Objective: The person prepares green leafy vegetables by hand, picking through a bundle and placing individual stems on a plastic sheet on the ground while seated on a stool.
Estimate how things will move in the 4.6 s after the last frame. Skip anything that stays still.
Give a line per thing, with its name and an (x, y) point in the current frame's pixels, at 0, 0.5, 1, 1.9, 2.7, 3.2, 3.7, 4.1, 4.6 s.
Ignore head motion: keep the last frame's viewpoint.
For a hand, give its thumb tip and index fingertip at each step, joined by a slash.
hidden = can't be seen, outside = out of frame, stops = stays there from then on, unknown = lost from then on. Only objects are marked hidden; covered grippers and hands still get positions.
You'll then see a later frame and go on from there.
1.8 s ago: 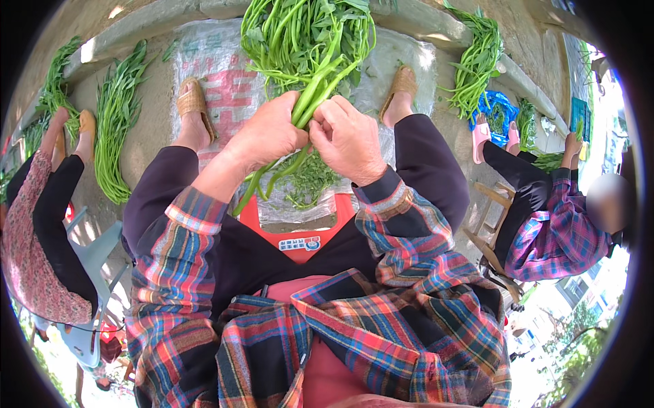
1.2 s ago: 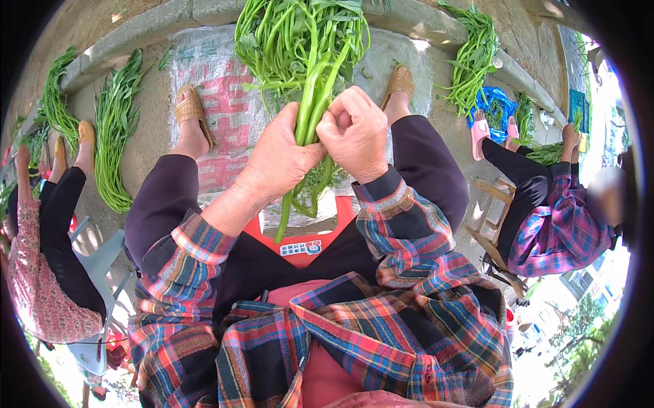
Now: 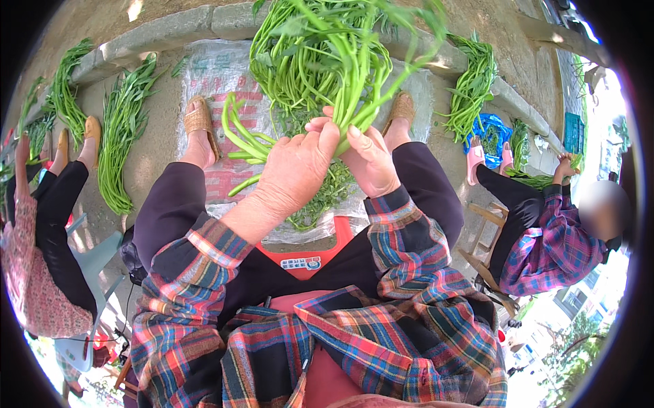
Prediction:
bunch of water spinach stems: (345, 117) (368, 140) (370, 153) (368, 159) (370, 162) (369, 164) (370, 162) (371, 157) (370, 150)
left hand: (317, 154)/(327, 131) (338, 174)/(349, 140) (275, 137)/(280, 115) (309, 177)/(312, 174) (301, 165)/(311, 154) (315, 180)/(316, 177) (309, 157)/(309, 157) (318, 188)/(318, 171) (309, 178)/(320, 169)
right hand: (352, 126)/(329, 111) (361, 123)/(351, 108) (386, 121)/(373, 102) (376, 129)/(362, 113) (378, 128)/(364, 113) (375, 128)/(360, 114) (380, 127)/(365, 113) (381, 120)/(367, 104) (380, 115)/(371, 106)

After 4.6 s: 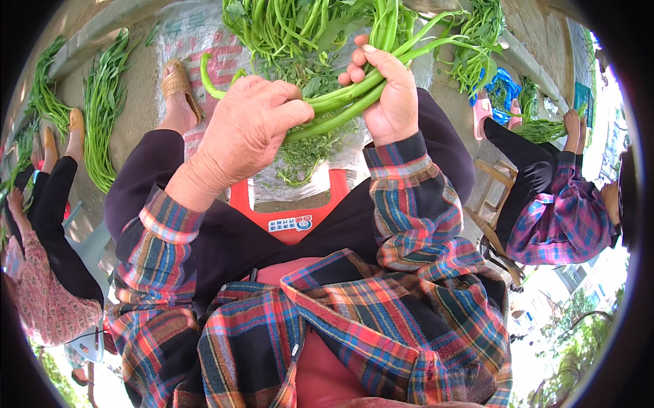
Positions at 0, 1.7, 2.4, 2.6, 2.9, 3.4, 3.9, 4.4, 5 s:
left hand: (285, 127)/(296, 115) (301, 126)/(332, 123) (303, 114)/(309, 101) (296, 115)/(301, 102) (292, 118)/(295, 105) (284, 115)/(287, 104) (268, 115)/(269, 108) (264, 115)/(263, 114) (296, 156)/(281, 144)
right hand: (371, 48)/(358, 39) (365, 54)/(353, 48) (367, 54)/(358, 50) (369, 54)/(363, 52) (368, 54)/(361, 51) (371, 53)/(362, 50) stops

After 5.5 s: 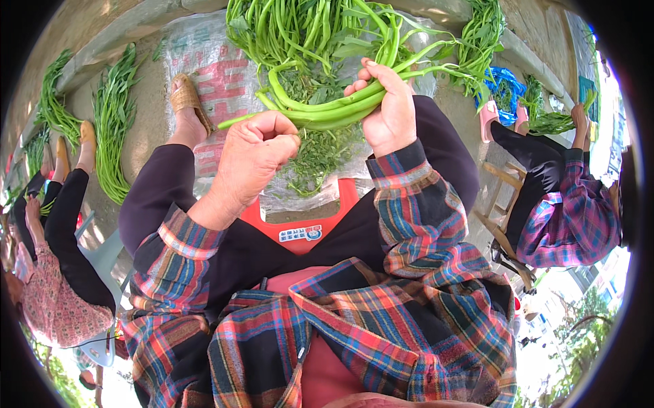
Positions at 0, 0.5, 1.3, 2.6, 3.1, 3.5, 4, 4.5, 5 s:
bunch of water spinach stems: (358, 102) (363, 101) (364, 99) (364, 100) (358, 110) (364, 114) (367, 102) (372, 98) (365, 121)
left hand: (297, 140)/(295, 141) (302, 166)/(293, 150) (298, 128)/(302, 122) (328, 118)/(315, 64) (326, 162)/(316, 110) (327, 153)/(331, 108) (315, 140)/(319, 118) (337, 112)/(335, 104) (273, 95)/(266, 117)
right hand: (372, 65)/(363, 61) (376, 64)/(367, 60) (370, 66)/(365, 65) (365, 68)/(355, 64) (355, 73)/(346, 62) (359, 76)/(347, 58) (373, 66)/(355, 49) (374, 62)/(366, 45) (371, 68)/(350, 47)

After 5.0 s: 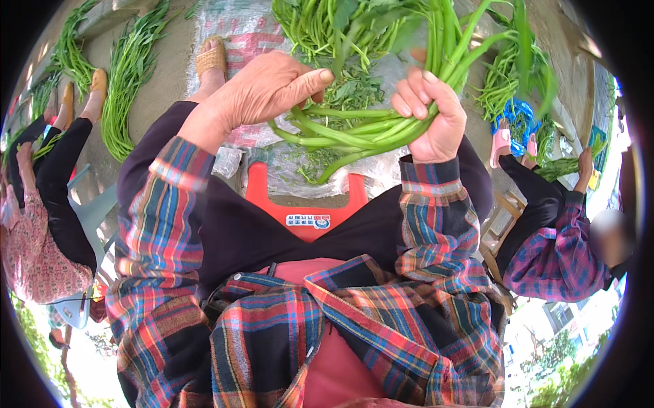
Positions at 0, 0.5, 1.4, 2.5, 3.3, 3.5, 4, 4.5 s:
bunch of water spinach stems: (414, 124) (410, 124) (424, 118) (430, 117) (423, 127) stops
left hand: (332, 76)/(309, 97) (261, 100)/(274, 101) (267, 74)/(272, 68) (244, 44)/(243, 44) (324, 60)/(336, 55) (319, 52)/(337, 50) (290, 61)/(300, 38) (273, 65)/(279, 57)
right hand: (431, 77)/(414, 51) (431, 73)/(418, 50) (452, 76)/(442, 57) (465, 80)/(460, 63) (446, 79)/(435, 59) (444, 79)/(431, 59) (446, 80)/(436, 62) (449, 81)/(438, 63)

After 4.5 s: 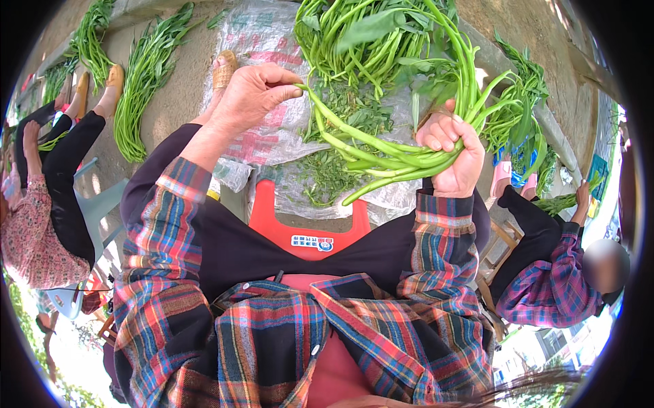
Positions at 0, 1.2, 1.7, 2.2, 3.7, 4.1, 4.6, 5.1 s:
bunch of water spinach stems: (431, 160) (436, 156) (442, 151) (450, 151) (444, 159) stops
left hand: (296, 91)/(302, 83) (297, 92)/(297, 91) (291, 77)/(299, 84) (284, 71)/(290, 67) (306, 88)/(310, 85) (293, 69)/(299, 68) (293, 66)/(300, 62) (281, 54)/(281, 56)
right hand: (458, 120)/(449, 102) (467, 121)/(463, 108) (475, 122)/(474, 111) (481, 127)/(482, 116) (470, 125)/(466, 109) (469, 125)/(468, 111) (469, 125)/(469, 110) (476, 129)/(478, 115)

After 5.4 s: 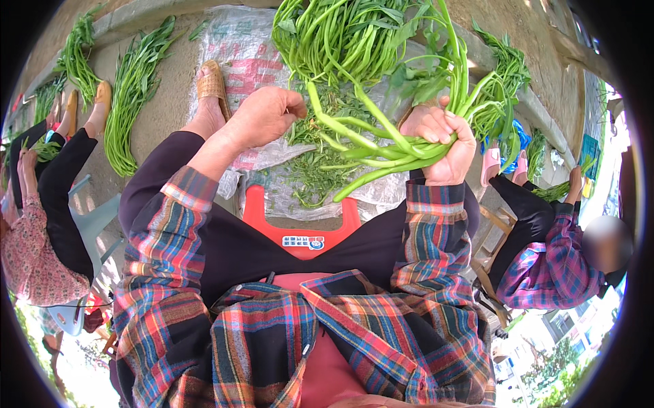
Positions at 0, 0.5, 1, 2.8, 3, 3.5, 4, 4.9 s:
bunch of water spinach stems: (424, 152) (412, 164) (417, 161) (420, 144) (428, 152) (406, 150) (402, 136) (403, 139)
left hand: (298, 119)/(302, 112) (326, 86)/(342, 87) (298, 87)/(310, 79) (262, 78)/(258, 79) (258, 69)/(256, 70) (288, 73)/(293, 68) (355, 149)/(363, 146) (346, 125)/(345, 119)
right hand: (449, 116)/(447, 99) (432, 118)/(425, 96) (440, 117)/(433, 97) (445, 112)/(447, 98) (460, 119)/(462, 105) (416, 111)/(414, 99) (407, 102)/(402, 93) (409, 109)/(411, 94)

